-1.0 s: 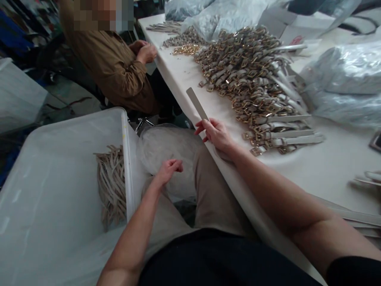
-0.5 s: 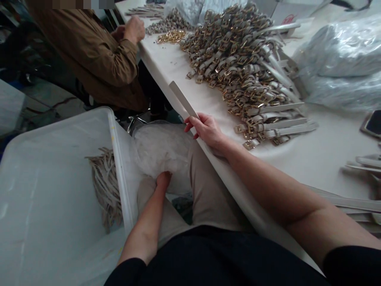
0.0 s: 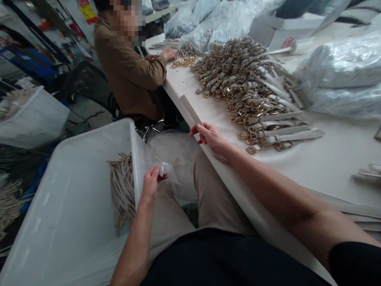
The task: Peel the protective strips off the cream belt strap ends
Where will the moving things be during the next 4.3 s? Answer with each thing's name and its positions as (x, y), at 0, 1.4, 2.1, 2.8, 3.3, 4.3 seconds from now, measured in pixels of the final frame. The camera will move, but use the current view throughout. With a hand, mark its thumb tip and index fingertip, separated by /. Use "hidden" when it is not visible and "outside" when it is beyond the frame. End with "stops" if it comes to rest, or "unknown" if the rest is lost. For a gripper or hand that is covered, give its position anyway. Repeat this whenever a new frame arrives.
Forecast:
cream belt strap: (197, 121) (177, 155) (180, 149) (176, 151) (166, 173) (166, 192)
translucent protective plastic sleeve: (167, 172) (172, 168) (180, 181) (174, 177) outside (128, 199)
left hand: (159, 165)/(162, 173) (175, 170)/(180, 170) (186, 189)/(184, 186) (184, 195)/(182, 196) (50, 194)/(51, 201) (143, 189)/(143, 191)
right hand: (192, 126)/(189, 132) (172, 169)/(175, 168) (175, 159)/(177, 161) (173, 157)/(173, 159) (163, 177)/(171, 187) (167, 195)/(178, 202)

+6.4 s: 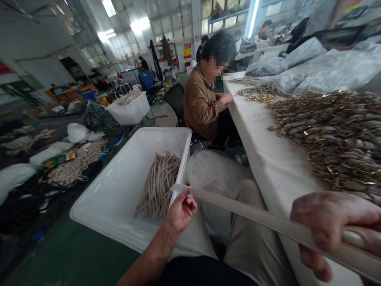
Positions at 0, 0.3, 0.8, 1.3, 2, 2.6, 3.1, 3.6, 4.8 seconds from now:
cream belt strap: (268, 219) (279, 205) (215, 212) (223, 218) (209, 215) (196, 246) (232, 228) (239, 228) (101, 164)
translucent protective plastic sleeve: (189, 191) (196, 192) (194, 200) (197, 201) (193, 206) (177, 220) (211, 239) (218, 237) (99, 157)
left hand: (188, 188)/(185, 190) (188, 190)/(186, 192) (194, 195)/(195, 192) (200, 200)/(199, 198) (211, 218)/(208, 215) (146, 167)/(147, 163) (214, 193)/(215, 191) (228, 192)/(231, 191) (108, 161)/(105, 152)
right hand: (337, 222)/(290, 228) (320, 218)/(301, 215) (227, 220)/(222, 221) (241, 225)/(234, 224) (215, 219)/(210, 219) (217, 262)/(219, 262) (234, 187)/(224, 187) (229, 182)/(216, 182) (250, 166)/(246, 164)

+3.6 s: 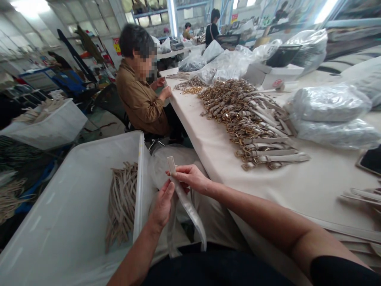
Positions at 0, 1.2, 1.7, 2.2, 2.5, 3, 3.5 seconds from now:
cream belt strap: (189, 208) outside hidden hidden hidden hidden hidden
translucent protective plastic sleeve: (173, 226) outside hidden hidden hidden hidden hidden
translucent protective plastic sleeve: hidden hidden hidden hidden hidden (171, 173) (179, 167)
left hand: (175, 182)/(180, 179) outside (153, 168)/(152, 167) (196, 198)/(194, 196) (186, 190)/(184, 194) (175, 172)/(173, 174) (183, 173)/(178, 167)
right hand: (171, 173)/(166, 177) (192, 151)/(190, 150) (192, 156)/(187, 156) (190, 156)/(186, 156) (190, 156)/(186, 156) (189, 155)/(186, 155) (174, 169)/(179, 177)

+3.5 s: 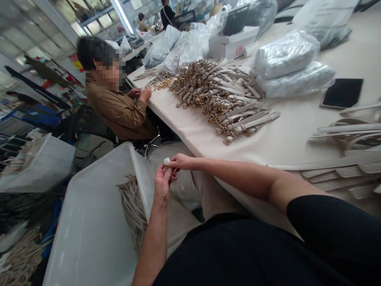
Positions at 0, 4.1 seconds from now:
right hand: (163, 166)/(170, 172) outside

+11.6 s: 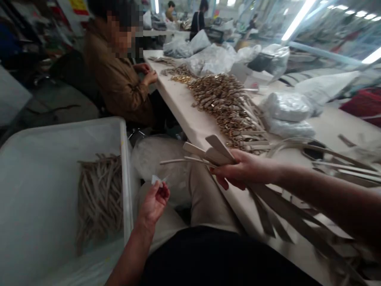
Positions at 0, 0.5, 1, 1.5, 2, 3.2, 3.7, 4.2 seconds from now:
translucent protective plastic sleeve: (156, 181) (140, 185) (146, 182) (148, 184) (146, 173) (160, 172) (147, 173) (158, 175)
bunch of cream belt straps: (253, 183) (206, 197) (205, 200) (210, 196) (203, 191) (208, 185) (213, 188) (211, 191)
left hand: (159, 183)/(159, 182) (140, 185)/(141, 185) (151, 181)/(150, 184) (152, 181)/(150, 185) (163, 180)/(161, 183) (172, 176)/(170, 176) (164, 175)/(160, 175) (174, 179)/(170, 180)
right hand: (212, 173)/(223, 182) (179, 191)/(182, 206) (180, 193)/(182, 205) (187, 198)/(192, 200) (183, 193)/(186, 192) (188, 185)/(191, 185) (188, 188)/(191, 187) (182, 189)/(185, 187)

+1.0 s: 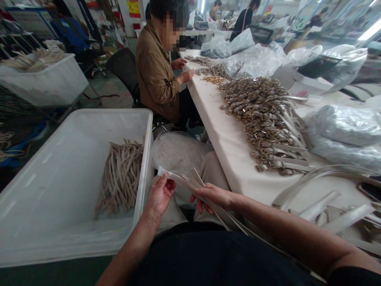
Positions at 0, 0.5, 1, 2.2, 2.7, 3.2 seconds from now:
translucent protective plastic sleeve: (163, 172) (164, 174) (165, 164) (179, 165) (167, 164) (175, 168)
bunch of cream belt straps: (217, 207) (224, 203) (218, 196) (224, 192) (229, 196) (226, 198)
left hand: (168, 173)/(166, 175) (168, 173)/(165, 176) (179, 174)/(176, 177) (189, 173)/(187, 172) (181, 169)/(177, 168) (190, 176)/(185, 176)
right hand: (193, 191)/(192, 203) (199, 198)/(203, 202) (196, 192)/(198, 192) (203, 185)/(206, 186) (202, 188)/(205, 189) (197, 187)/(199, 187)

